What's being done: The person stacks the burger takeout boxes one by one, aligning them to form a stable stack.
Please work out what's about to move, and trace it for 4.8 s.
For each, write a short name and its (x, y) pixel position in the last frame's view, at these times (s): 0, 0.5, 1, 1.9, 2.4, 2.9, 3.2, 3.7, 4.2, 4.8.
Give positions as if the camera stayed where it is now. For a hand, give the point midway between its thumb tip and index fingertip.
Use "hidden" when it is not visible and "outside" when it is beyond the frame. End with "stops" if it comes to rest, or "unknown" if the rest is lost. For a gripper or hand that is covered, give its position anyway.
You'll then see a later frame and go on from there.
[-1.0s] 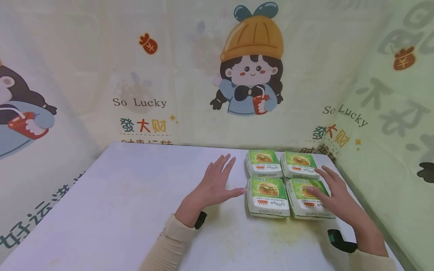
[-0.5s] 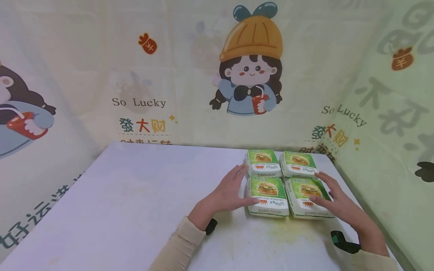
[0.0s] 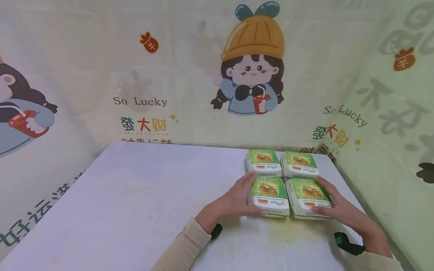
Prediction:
green and white burger box: (269, 196) (269, 196) (263, 197) (238, 189) (233, 198) (233, 198) (235, 205) stops
green and white burger box: (310, 198) (310, 199) (309, 198) (305, 198) (304, 198) (301, 196) (298, 189) (282, 181) (272, 176) (263, 178)
left hand: (262, 194) (260, 194) (256, 195) (229, 188) (227, 194) stops
right hand: (318, 191) (318, 195) (320, 196) (317, 195) (316, 193) (312, 191) (309, 185) (293, 178) (281, 174) (272, 176)

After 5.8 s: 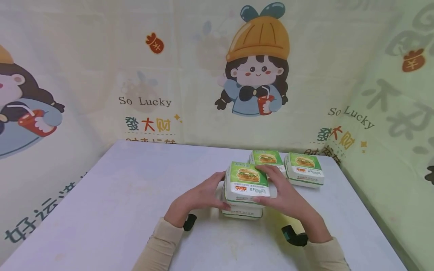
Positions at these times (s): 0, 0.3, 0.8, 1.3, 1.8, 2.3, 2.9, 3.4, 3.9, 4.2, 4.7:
left hand: (233, 193) (234, 192) (233, 192) (233, 192) (232, 190) (228, 185) (232, 183) stops
right hand: (255, 184) (253, 184) (252, 184) (252, 185) (252, 185) (254, 185) (256, 184) (277, 178) (296, 172) (304, 168) (309, 166)

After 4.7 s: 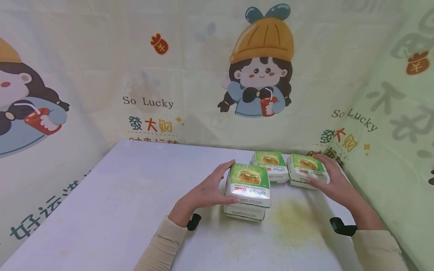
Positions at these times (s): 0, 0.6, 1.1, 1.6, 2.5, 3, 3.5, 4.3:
green and white burger box: (308, 171) (307, 171) (306, 171) (306, 171) (309, 174) (313, 170) (313, 165) (310, 161)
right hand: (312, 168) (313, 166) (311, 165) (308, 167) (316, 172) (320, 169) (319, 163) (315, 157)

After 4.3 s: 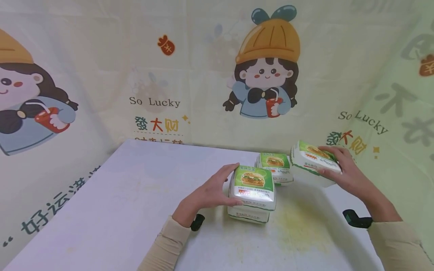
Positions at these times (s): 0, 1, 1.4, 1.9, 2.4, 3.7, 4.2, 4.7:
green and white burger box: (315, 163) (306, 162) (299, 163) (287, 164) (274, 167) (261, 169) stops
right hand: (321, 159) (311, 158) (304, 159) (292, 161) (279, 165) (271, 172) (273, 172) (280, 169)

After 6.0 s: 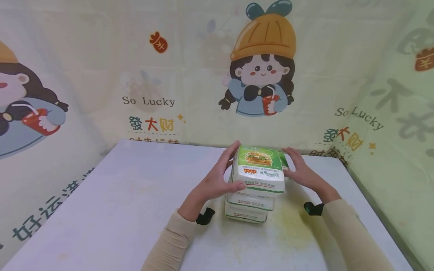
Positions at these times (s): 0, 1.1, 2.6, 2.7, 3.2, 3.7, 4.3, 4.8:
green and white burger box: (283, 163) (285, 167) (283, 163) (283, 161) (289, 150) (296, 144) (296, 138) (294, 135)
right hand: (283, 161) (278, 167) (280, 166) (282, 164) (294, 151) (303, 142) (303, 136) (301, 133)

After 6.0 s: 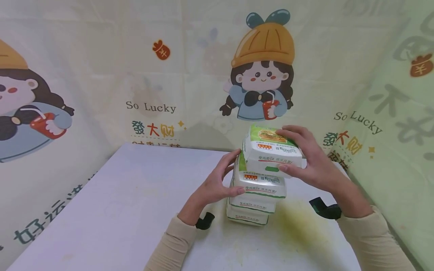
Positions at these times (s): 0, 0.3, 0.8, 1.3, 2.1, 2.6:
green and white burger box: (273, 151) (270, 152) (267, 154) stops
right hand: (280, 150) (275, 153) (271, 157) stops

